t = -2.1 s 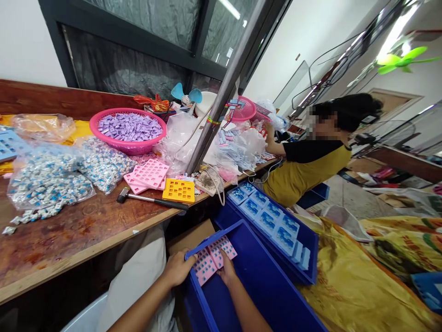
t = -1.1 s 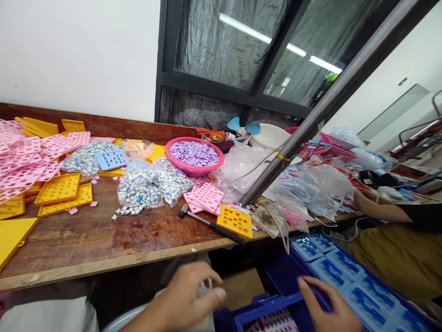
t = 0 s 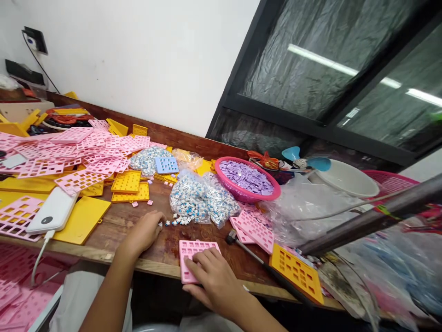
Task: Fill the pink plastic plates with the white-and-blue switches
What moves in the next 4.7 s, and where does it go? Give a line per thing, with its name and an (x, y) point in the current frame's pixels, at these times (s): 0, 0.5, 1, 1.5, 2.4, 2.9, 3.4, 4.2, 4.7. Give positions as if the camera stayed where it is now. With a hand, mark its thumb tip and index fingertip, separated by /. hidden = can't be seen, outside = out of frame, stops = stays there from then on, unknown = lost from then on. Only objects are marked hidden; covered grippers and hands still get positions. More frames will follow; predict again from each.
pink plastic plate with square holes: (199, 260) (194, 254) (194, 254) (188, 242) stops
left hand: (160, 225)/(166, 224) (160, 221)/(165, 222) (180, 236)/(191, 238) (171, 226)/(180, 222) (170, 227)/(175, 225) (175, 222)/(183, 215) (169, 221)/(174, 217) (173, 236)/(175, 238) (173, 236)/(175, 238)
right hand: (186, 287)/(184, 263) (168, 222)/(164, 221) (198, 229)/(195, 228) (182, 227)/(176, 229) (178, 227)/(176, 227) (188, 218)/(181, 218) (183, 218)/(178, 215) (182, 219)/(179, 219) (183, 229)/(178, 230)

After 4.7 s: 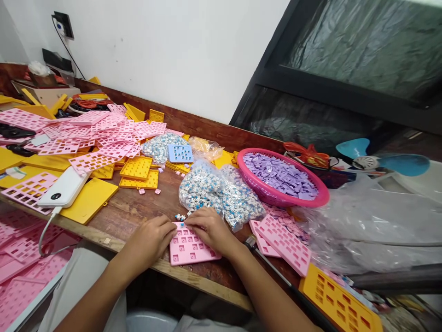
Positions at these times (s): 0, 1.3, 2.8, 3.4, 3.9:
pink plastic plate with square holes: (193, 243) (193, 248) (191, 250) (191, 250) (194, 253)
left hand: (175, 232)/(178, 233) (175, 232)/(174, 234) (174, 214)/(177, 213) (173, 216)/(175, 217) (181, 238)/(180, 238)
right hand: (188, 226)/(182, 226) (188, 218)/(180, 215) (181, 221)/(174, 218) (185, 222)/(185, 220) (194, 229)/(192, 229)

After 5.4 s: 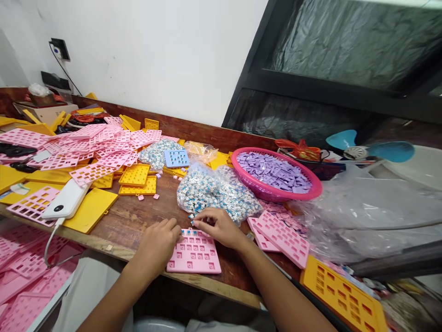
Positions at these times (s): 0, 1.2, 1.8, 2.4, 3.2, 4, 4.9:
pink plastic plate with square holes: (193, 252) (193, 252) (177, 245) stops
left hand: (179, 235)/(177, 238) (189, 214)/(188, 216) (169, 227)/(173, 229) (170, 228)/(171, 229) (183, 221)/(185, 218) (205, 223)/(201, 223) (176, 228)/(181, 232)
right hand: (194, 224)/(192, 225) (196, 223)/(192, 222) (185, 226)/(186, 229) (186, 227)/(187, 232) (205, 217)/(203, 216) (214, 202)/(212, 196) (191, 228)/(187, 228)

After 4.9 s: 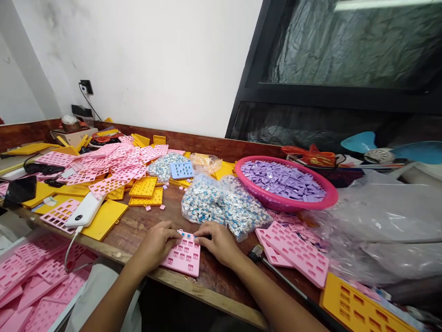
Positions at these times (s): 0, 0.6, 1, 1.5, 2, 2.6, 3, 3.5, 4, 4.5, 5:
left hand: (179, 238)/(185, 242) (180, 240)/(183, 243) (177, 241)/(180, 245) (194, 214)/(197, 211) (186, 217)/(189, 213) (167, 237)/(170, 237) (165, 241)/(164, 243) (165, 240)/(165, 244) (165, 240)/(165, 245) (193, 231)/(193, 232) (197, 231)/(197, 235)
right hand: (195, 239)/(191, 238) (194, 240)/(191, 241) (211, 225)/(210, 229) (211, 232)/(209, 230) (205, 235)/(199, 229) (188, 245)/(185, 242) (184, 241)/(181, 240) (184, 246)/(183, 242) (197, 226)/(188, 222) (206, 228)/(204, 226) (209, 233)/(208, 229)

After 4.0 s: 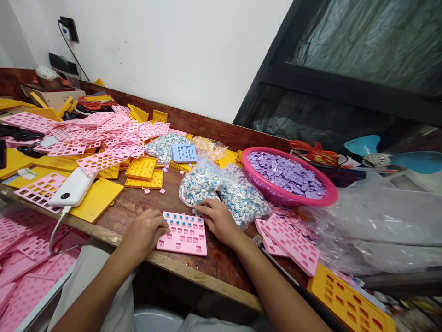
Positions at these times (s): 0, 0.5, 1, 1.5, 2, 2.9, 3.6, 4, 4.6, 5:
left hand: (167, 226)/(166, 231) (199, 219)/(198, 220) (200, 218)/(199, 222) unknown
right hand: (201, 213)/(191, 208) (210, 216)/(209, 214) (215, 222)/(215, 218) (202, 235)/(197, 235) (199, 233)/(196, 233) (196, 230)/(197, 231) (198, 227)/(200, 227) (196, 228)/(200, 229) (223, 234)/(221, 228) (217, 223)/(211, 219)

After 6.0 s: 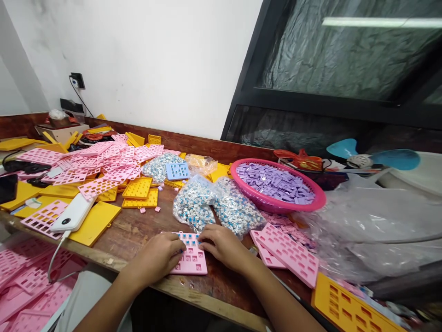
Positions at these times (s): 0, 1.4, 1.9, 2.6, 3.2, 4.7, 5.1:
left hand: (182, 253)/(184, 257) (180, 244)/(183, 248) (190, 208)/(189, 198) (190, 206)/(192, 197) (176, 234)/(173, 226) (173, 227)/(174, 228) (171, 230)/(176, 225)
right hand: (200, 243)/(198, 244) (211, 222)/(207, 209) (213, 227)/(208, 205) (211, 216)/(210, 201) (216, 239)/(213, 232) (196, 242)/(192, 234) (192, 253)/(185, 250)

